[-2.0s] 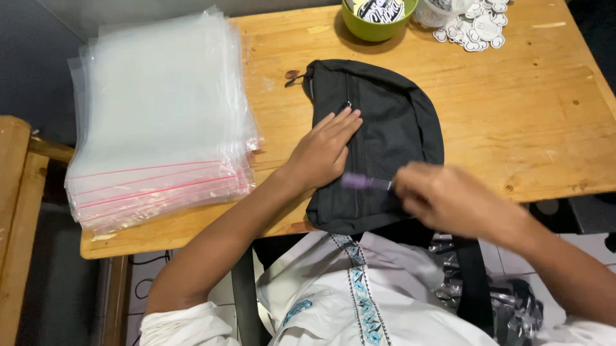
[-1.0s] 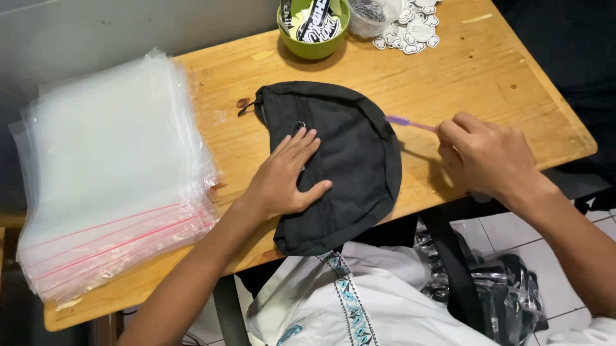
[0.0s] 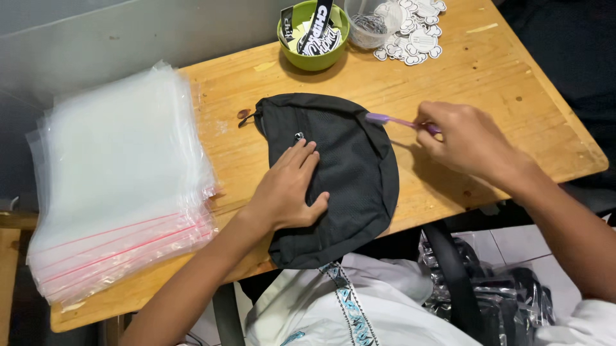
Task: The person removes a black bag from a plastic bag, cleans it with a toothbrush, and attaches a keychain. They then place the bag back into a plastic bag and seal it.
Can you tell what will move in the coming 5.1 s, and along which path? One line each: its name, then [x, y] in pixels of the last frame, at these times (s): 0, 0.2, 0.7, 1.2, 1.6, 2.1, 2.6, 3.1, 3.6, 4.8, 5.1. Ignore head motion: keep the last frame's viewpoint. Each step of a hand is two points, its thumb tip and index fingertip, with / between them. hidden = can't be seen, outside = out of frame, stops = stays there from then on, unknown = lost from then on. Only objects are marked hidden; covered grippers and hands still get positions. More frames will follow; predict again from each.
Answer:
black fabric bag: [331, 179] [323, 174] [322, 173] [327, 176] [325, 176] [329, 183] [325, 119] [338, 173] [333, 169] stops
purple toothbrush: [412, 125] [374, 113] [414, 222] [355, 232] [363, 197] [400, 181] [413, 52] [362, 92] [323, 122] stops
left hand: [328, 198]/[318, 156] [323, 194]/[311, 152] [316, 186]/[308, 151] [309, 176]/[314, 152] [304, 176]/[310, 155] [296, 176]/[307, 171] [278, 155]/[281, 133] [289, 153]/[274, 165] [284, 150]/[272, 154] [289, 145]/[275, 150] [278, 139]/[271, 147]
right hand: [420, 135]/[420, 127] [382, 121]/[382, 115] [431, 232]/[422, 219] [370, 245]/[371, 243] [386, 215]/[373, 194] [396, 171]/[385, 169] [396, 70]/[399, 88] [367, 110]/[376, 107] [322, 135]/[334, 124] stops

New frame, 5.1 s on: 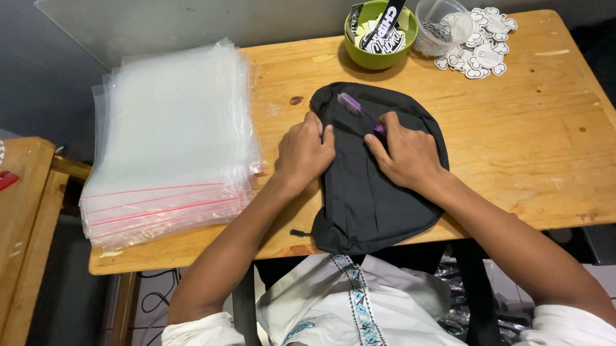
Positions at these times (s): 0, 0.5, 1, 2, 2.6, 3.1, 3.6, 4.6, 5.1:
purple toothbrush: [372, 121] [373, 110] [371, 93] [387, 175] [415, 176] [385, 101] [521, 140] [392, 102] [458, 136]
left hand: [328, 129]/[319, 136] [329, 138]/[318, 136] [329, 138]/[318, 137] [326, 135]/[317, 138] [360, 163]/[356, 133] [352, 172]/[381, 153] [362, 163]/[378, 148] [377, 126]/[386, 116] [378, 131]/[393, 110]
right hand: [370, 134]/[382, 124] [379, 123]/[379, 117] [379, 108]/[371, 97] [404, 202]/[395, 199] [431, 179]/[422, 175] [393, 107]/[387, 100] [537, 148]/[527, 149] [401, 105]/[401, 107] [473, 138]/[467, 133]

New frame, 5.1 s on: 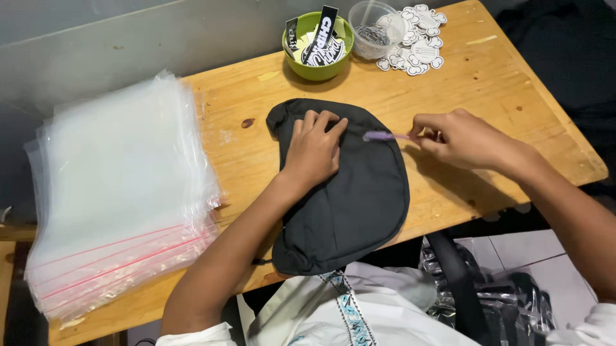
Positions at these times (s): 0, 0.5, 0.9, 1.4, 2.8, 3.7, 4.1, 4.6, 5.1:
black fabric bag: [339, 186] [335, 188] [337, 187] [337, 181] [336, 183] [330, 185] [331, 188] [325, 185] [328, 150]
purple toothbrush: [408, 137] [438, 221] [445, 216] [431, 272] [465, 213] [436, 235] [433, 200] [264, 181] [322, 94]
left hand: [334, 143]/[344, 121] [330, 147]/[352, 124] [371, 213]/[358, 187] [379, 244]/[359, 214] [382, 179]/[395, 180] [377, 174]/[391, 170] [340, 170]/[354, 152] [220, 167]/[229, 156] [205, 204]/[205, 190]
right hand: [422, 138]/[416, 133] [448, 234]/[443, 235] [455, 225]/[449, 218] [446, 278]/[434, 270] [468, 224]/[463, 213] [439, 244]/[437, 241] [426, 217]/[442, 209] [271, 187]/[295, 186] [344, 116]/[347, 125]

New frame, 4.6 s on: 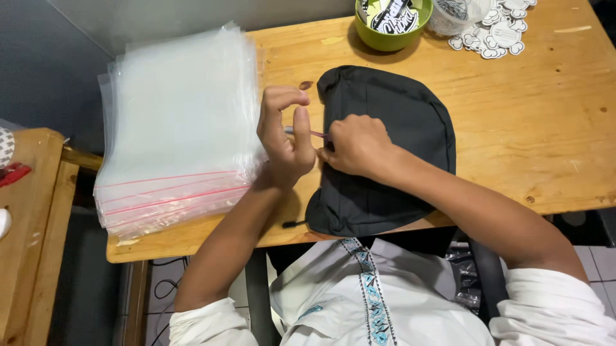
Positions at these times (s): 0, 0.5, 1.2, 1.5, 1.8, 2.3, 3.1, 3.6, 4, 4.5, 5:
black fabric bag: [383, 152] [411, 106] [375, 139] [375, 140] [374, 140] [383, 140] [371, 148] stops
purple toothbrush: [325, 136] [436, 33] [431, 133] [421, 105] [459, 66] [557, 101] [552, 108] stops
skull-and-crossbones tag: hidden hidden hidden hidden hidden hidden [521, 18] [521, 23] [534, 28] [355, 117] [367, 128]
left hand: [298, 108]/[307, 100] [288, 136]/[288, 124] [388, 177]/[398, 162] [389, 179]/[397, 168] [387, 181]/[398, 169] [411, 152]/[419, 140] [447, 38]/[454, 26] [471, 56]/[483, 42] [436, 108]/[446, 90] [355, 114]/[352, 116] [366, 131]/[369, 132]
right hand: [324, 149]/[349, 151] [431, 75]/[433, 85] [443, 135]/[432, 132] [432, 111]/[430, 106] [466, 75]/[466, 69] [551, 114]/[558, 104] outside [501, 34]/[544, 26] [541, 18]/[546, 24] [388, 115]/[386, 108] [394, 118]/[395, 128]

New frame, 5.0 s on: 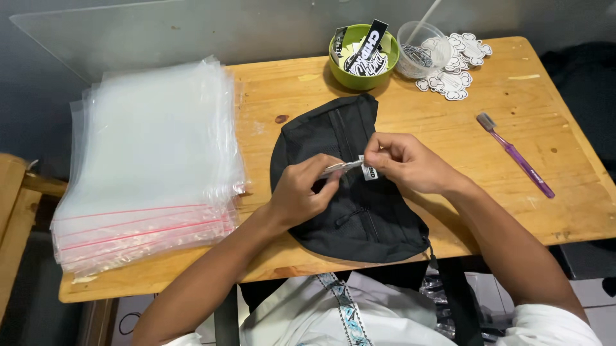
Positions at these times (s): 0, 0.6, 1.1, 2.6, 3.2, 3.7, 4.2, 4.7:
skull-and-crossbones tag: [337, 169] [335, 173] [339, 180] [341, 182] [342, 184] [342, 182] [339, 176] [345, 181]
thin white tag string: [363, 161] [358, 153] [348, 176] [351, 176] [351, 174] [352, 175] [355, 166] [370, 182]
left hand: [337, 170]/[341, 172] [339, 173]/[328, 178] [363, 198]/[334, 182] [363, 198]/[338, 181] [363, 201]/[339, 182] [362, 198]/[339, 181] [359, 199]/[331, 159] [366, 210]/[344, 158]
right hand: [365, 158]/[366, 166] [363, 159]/[357, 161] [351, 179]/[346, 178] [354, 178]/[346, 178] [353, 175]/[349, 178] [355, 175]/[351, 181] [362, 167]/[353, 151] [365, 160]/[361, 160]

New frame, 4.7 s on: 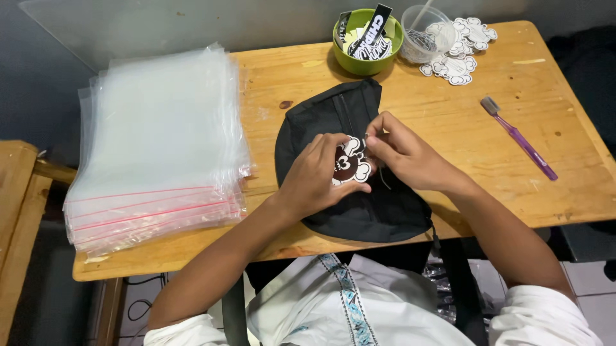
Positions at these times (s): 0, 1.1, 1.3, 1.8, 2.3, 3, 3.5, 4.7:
skull-and-crossbones tag: [350, 161] [387, 200] [384, 198] [371, 192] [369, 184] stops
thin white tag string: [375, 163] [414, 188] [405, 201] [418, 197] [425, 194] [428, 202] [425, 202] [425, 198]
left hand: [370, 190]/[350, 139] [398, 198]/[394, 190] [391, 192]/[396, 164] [410, 203]/[405, 198] [420, 199]/[422, 196] [420, 203]/[421, 203] [414, 205]/[412, 204] [422, 198]/[424, 200]
right hand: [370, 142]/[366, 142] [415, 194]/[412, 190] [418, 194]/[419, 188] [430, 199]/[428, 197] [427, 224]/[431, 210] [434, 205]/[435, 202] [437, 202]/[435, 201] [425, 215]/[430, 209]

